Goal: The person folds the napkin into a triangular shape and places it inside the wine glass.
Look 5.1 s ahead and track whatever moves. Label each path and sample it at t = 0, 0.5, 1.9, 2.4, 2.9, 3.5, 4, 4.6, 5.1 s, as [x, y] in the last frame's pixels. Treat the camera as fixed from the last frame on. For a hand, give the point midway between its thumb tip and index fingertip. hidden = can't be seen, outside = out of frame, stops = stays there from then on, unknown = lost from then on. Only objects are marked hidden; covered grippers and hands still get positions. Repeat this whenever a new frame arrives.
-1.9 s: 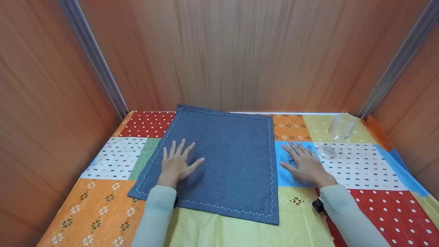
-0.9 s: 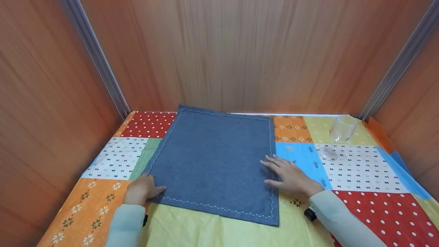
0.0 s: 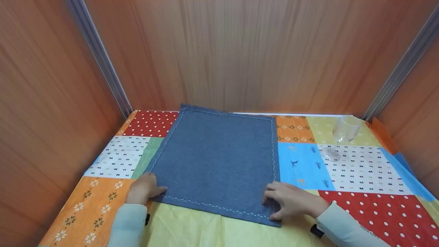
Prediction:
blue-gray cloth napkin: [219, 157] [219, 157] [219, 156] [218, 155] [218, 155] [218, 154] [219, 155] [227, 157] [235, 159]
left hand: [155, 184] [156, 184] [156, 184] [156, 184] [156, 184] [156, 184] [156, 184] [165, 182] [170, 182]
right hand: [263, 212] [272, 219] [231, 154] [220, 154] [215, 159] [240, 154] [246, 157] [256, 164] [264, 171]

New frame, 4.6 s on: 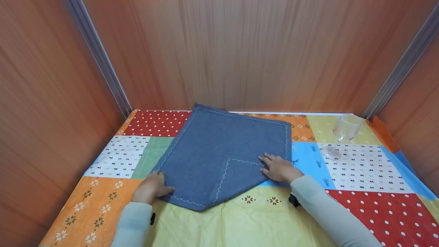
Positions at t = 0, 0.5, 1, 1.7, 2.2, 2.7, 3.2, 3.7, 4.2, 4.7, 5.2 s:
blue-gray cloth napkin: [227, 156] [235, 158] [238, 159] [242, 158] [244, 158] [244, 158] [244, 158] [243, 158] [244, 157] [244, 152] [244, 152]
left hand: [165, 182] [170, 181] [173, 176] [180, 163] [183, 158] unknown
right hand: [256, 164] [264, 170] [267, 173] [269, 179] [269, 185] [271, 184] [262, 177] [254, 174] [250, 159] [252, 138] [252, 139]

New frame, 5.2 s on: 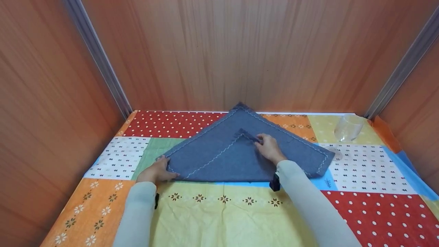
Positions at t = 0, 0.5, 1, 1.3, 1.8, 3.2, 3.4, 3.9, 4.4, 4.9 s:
blue-gray cloth napkin: [244, 153] [244, 153] [244, 153] [244, 154] [245, 155] [253, 171] stops
right hand: [253, 140] [266, 148] unknown

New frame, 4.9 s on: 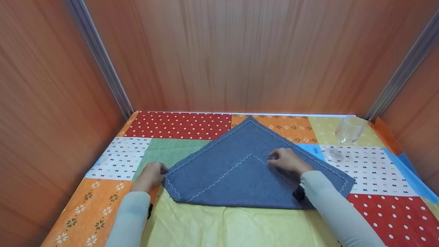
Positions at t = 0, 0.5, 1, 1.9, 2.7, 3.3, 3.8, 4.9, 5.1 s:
blue-gray cloth napkin: [254, 173] [255, 173] [255, 171] [254, 163] [254, 164] [255, 166] stops
left hand: [163, 175] [163, 175] [163, 174] [163, 175] [164, 175] [163, 178] [161, 184] [164, 189] [165, 185]
right hand: [265, 159] [258, 156] [259, 149] [265, 134] [270, 148] [272, 151] [272, 158] [271, 142] [271, 138]

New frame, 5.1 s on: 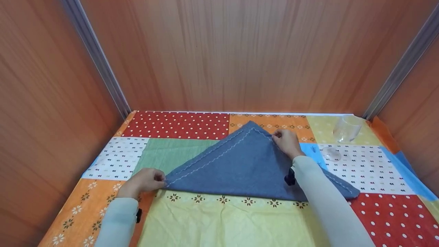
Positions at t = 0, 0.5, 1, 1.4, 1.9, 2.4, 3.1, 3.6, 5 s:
blue-gray cloth napkin: [253, 169] [254, 161] [253, 164] [253, 163] [253, 164] [253, 163] [253, 164] [253, 163] [255, 152]
left hand: [162, 185] [163, 175] [165, 174] [164, 174] [169, 175] [189, 176] [228, 186] [240, 186] [229, 167]
right hand: [269, 137] [273, 129] [274, 140] [285, 148] [284, 147] [286, 150] [285, 150] [288, 152] [290, 149]

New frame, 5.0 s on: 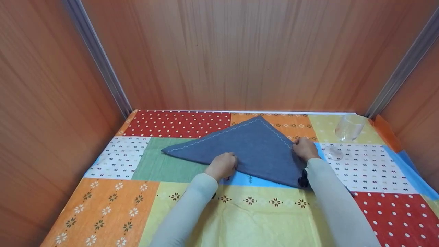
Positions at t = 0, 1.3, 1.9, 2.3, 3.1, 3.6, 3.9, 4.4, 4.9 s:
left hand: [231, 166] [230, 158] [227, 151] [226, 151] [255, 176] [249, 172] [244, 169] [236, 167] [229, 162]
right hand: [291, 148] [291, 148] [295, 151] [293, 152] [293, 152] [293, 153] [291, 156] [290, 162] [285, 167]

